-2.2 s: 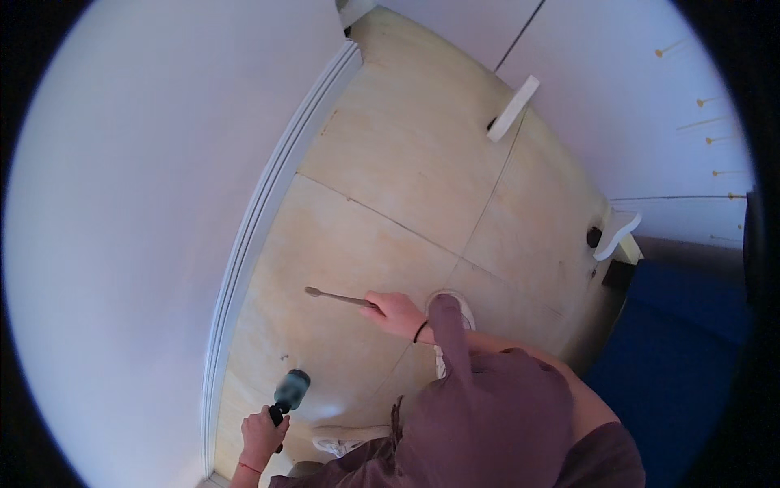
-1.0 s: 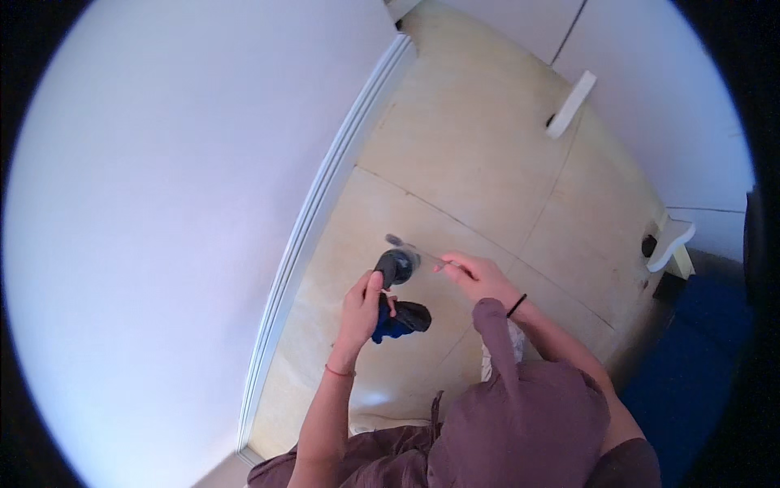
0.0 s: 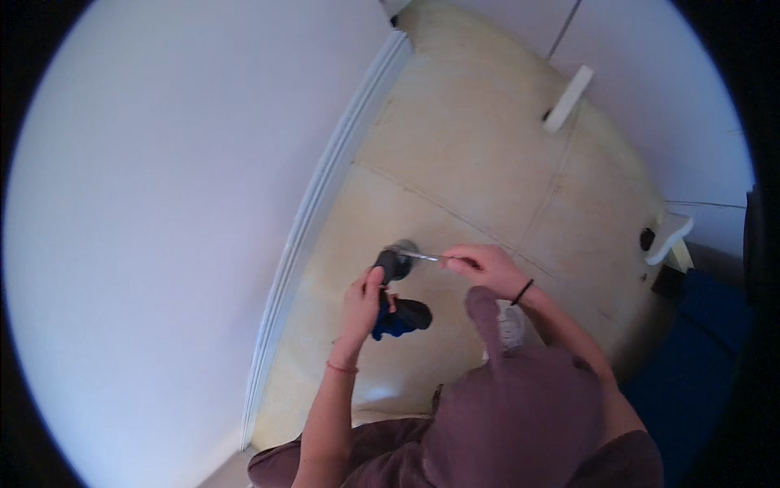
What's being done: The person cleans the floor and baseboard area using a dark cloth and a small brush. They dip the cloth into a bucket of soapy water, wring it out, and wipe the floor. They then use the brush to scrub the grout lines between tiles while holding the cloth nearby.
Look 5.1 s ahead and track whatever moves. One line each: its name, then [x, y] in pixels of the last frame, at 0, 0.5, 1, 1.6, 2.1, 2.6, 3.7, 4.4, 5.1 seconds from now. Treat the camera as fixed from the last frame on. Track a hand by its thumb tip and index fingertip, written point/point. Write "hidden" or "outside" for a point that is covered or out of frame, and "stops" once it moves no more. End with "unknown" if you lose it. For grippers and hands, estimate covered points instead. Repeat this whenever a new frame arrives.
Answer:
grey toothbrush: [429, 257] [444, 259] [504, 221] [475, 229] [492, 236] [494, 237] [485, 228] [472, 223] [466, 221]
teal pump bottle with black top: [396, 261] [389, 261] [343, 259] stops
blue and dark grey cloth: [402, 317] [392, 311] [364, 301] [424, 293] [421, 305] [423, 296] [411, 272] stops
left hand: [374, 268]/[386, 279] [358, 271]/[377, 287] [303, 281]/[330, 290] [458, 296]/[445, 289] [438, 340]/[443, 321] [433, 317]/[442, 287] [421, 304]/[426, 269] [424, 300]/[429, 266] [429, 295]/[428, 261]
right hand: [446, 266]/[439, 262] [469, 267]/[459, 262] [514, 237]/[505, 216] [508, 251]/[482, 231] [518, 253]/[491, 234] [519, 254]/[493, 234] [515, 252]/[486, 236] [509, 244]/[477, 225] [504, 241]/[473, 222]

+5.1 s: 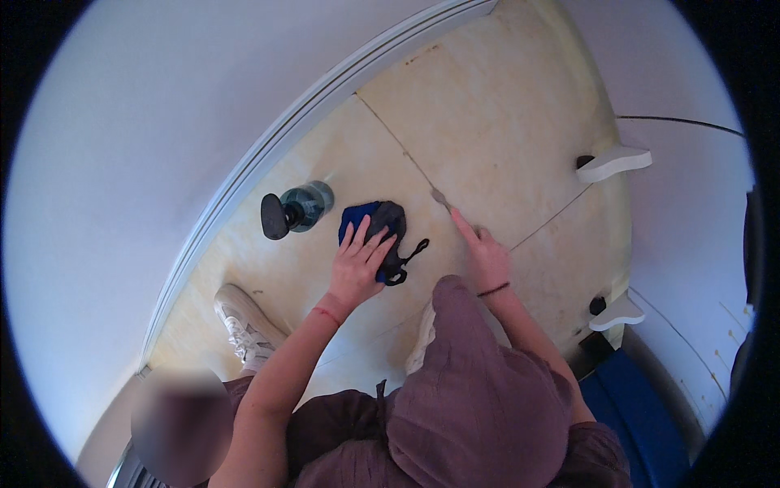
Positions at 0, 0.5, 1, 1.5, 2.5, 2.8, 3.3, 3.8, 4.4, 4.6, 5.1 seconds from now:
grey toothbrush: [450, 210] [454, 213] [454, 215] [430, 174] [426, 171] [410, 159] [394, 127] [397, 128] [396, 168] [340, 196] [343, 198]
left hand: [379, 271]/[396, 238] [381, 270]/[396, 238] [380, 271]/[394, 237] [382, 270]/[397, 237] [385, 270]/[395, 237] [381, 271]/[394, 238] [386, 269]/[398, 237] [388, 270]/[400, 238] [327, 256]/[320, 245] [278, 220]/[287, 217] [274, 202]/[287, 198]
right hand: [477, 248]/[458, 216] [477, 246]/[456, 213] [476, 240]/[454, 208] [462, 213]/[438, 178] [452, 202]/[427, 167] [435, 185]/[411, 151] [420, 157]/[395, 123] [428, 163]/[403, 130] [410, 186]/[396, 157] [364, 199]/[341, 190] [365, 201]/[340, 192]

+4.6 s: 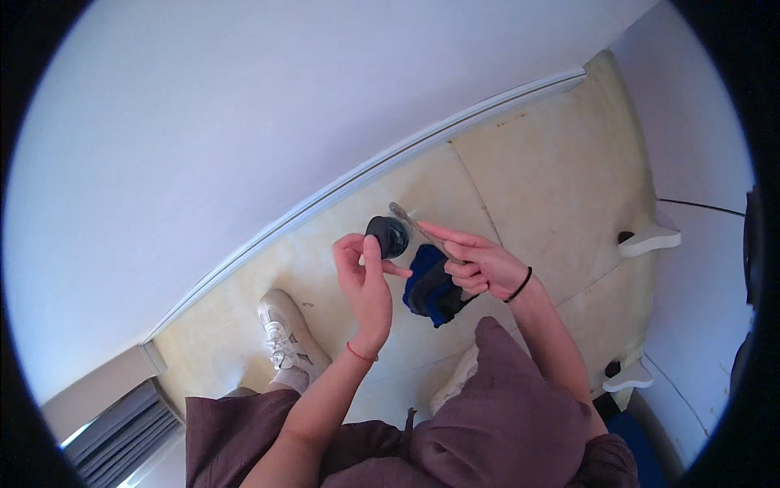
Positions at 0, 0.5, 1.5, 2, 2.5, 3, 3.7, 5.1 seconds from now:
grey toothbrush: [427, 234] [431, 237] [483, 202] [477, 186] [476, 190] [479, 194] [479, 192] [487, 158]
left hand: [369, 243]/[375, 241] [372, 226]/[381, 224] [402, 273]/[400, 267] [451, 270]/[452, 252] [449, 270]/[458, 248] stops
right hand: [451, 242]/[426, 229] [454, 244]/[427, 230] [494, 229]/[486, 200] [494, 219]/[479, 183] [494, 223]/[482, 190] [494, 224]/[482, 188] [495, 228]/[482, 189] [497, 199]/[487, 163]

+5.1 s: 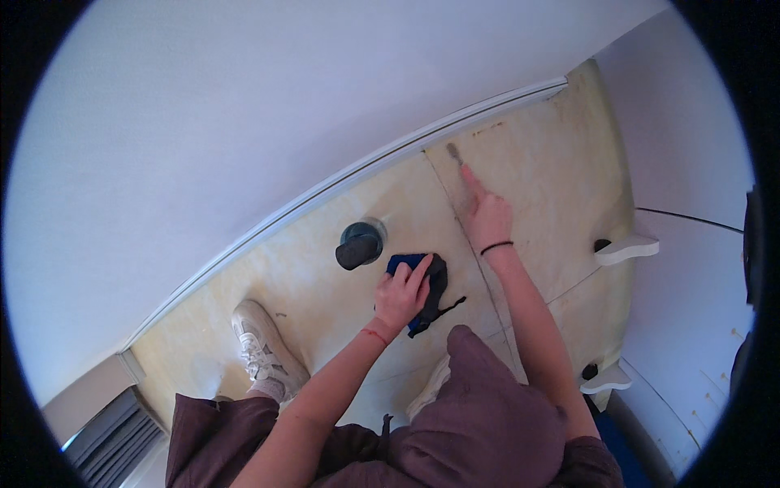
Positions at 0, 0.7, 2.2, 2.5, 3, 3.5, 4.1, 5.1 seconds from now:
grey toothbrush: [463, 167] [455, 180] [448, 190] [448, 189] [452, 198] [457, 210] [460, 221] [474, 253]
right hand: [472, 208]/[463, 172] [478, 209]/[466, 171] [467, 225]/[452, 190] [466, 224]/[452, 188] [471, 234]/[457, 199] [475, 253]/[464, 215] [478, 262]/[468, 225] [485, 282]/[476, 248]

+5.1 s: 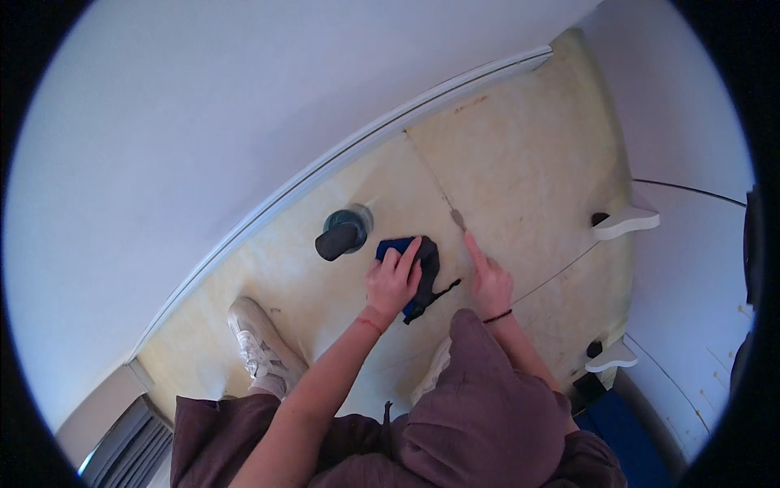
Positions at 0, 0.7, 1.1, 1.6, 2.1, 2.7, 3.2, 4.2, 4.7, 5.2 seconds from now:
grey toothbrush: [466, 233] [473, 251] [473, 249] [455, 209] [453, 202] [463, 233] [464, 229] [476, 237] [450, 200] [442, 173]
teal pump bottle with black top: [346, 231] [346, 231] [346, 231] [346, 231] [317, 221] [299, 219] stops
left hand: [414, 261]/[420, 238] [414, 263]/[419, 239] [413, 261]/[417, 239] [414, 261]/[418, 239] [370, 235]/[344, 201] [313, 330]/[318, 313] [398, 304]/[418, 271] [418, 304]/[426, 281] [411, 301]/[423, 274] [411, 300]/[425, 262]
right hand: [480, 262]/[468, 227] [487, 283]/[477, 249] [486, 277]/[475, 246] [477, 247]/[461, 210] [473, 241]/[457, 205] [482, 266]/[468, 232] [483, 265]/[467, 229] [492, 267]/[480, 234] [463, 240]/[454, 199] [459, 212]/[446, 170]

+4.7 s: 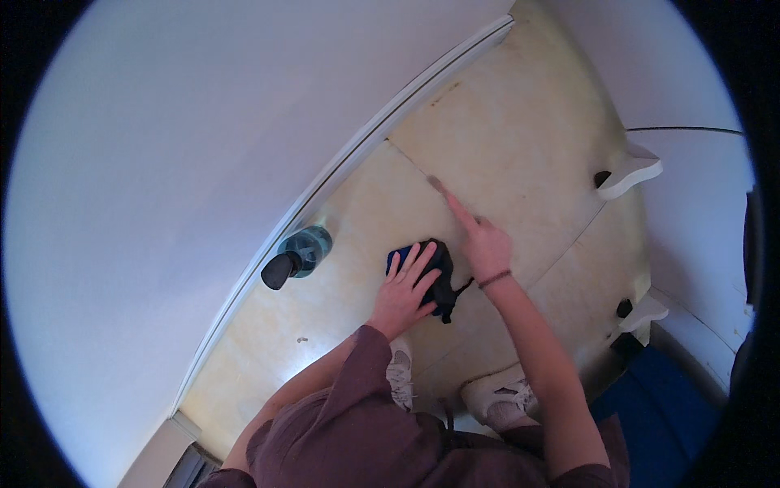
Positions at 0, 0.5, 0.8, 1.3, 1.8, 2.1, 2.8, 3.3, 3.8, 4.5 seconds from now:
grey toothbrush: [447, 195] [433, 171] [417, 168] [419, 163] [432, 178] [464, 217] [464, 225] [457, 229] [441, 220] [434, 230]
blue and dark grey cloth: [423, 274] [423, 274] [425, 274] [423, 275] [429, 275] [425, 275] [422, 277] [430, 326] stops
left hand: [432, 305]/[437, 276] [432, 304]/[437, 264] [433, 303]/[439, 264] [433, 304]/[439, 264] [433, 304]/[440, 262] [432, 303]/[438, 263] [431, 303]/[436, 264] [448, 265]/[438, 273] [441, 250]/[438, 263] [413, 253]/[406, 275]
right hand: [470, 232]/[451, 193] [459, 206]/[436, 167] [447, 204]/[424, 167] [449, 203]/[425, 166] [457, 217]/[437, 178] [483, 256]/[468, 219] [476, 259]/[464, 223] [460, 264]/[466, 228] [438, 238]/[448, 246] [434, 262]/[427, 232]

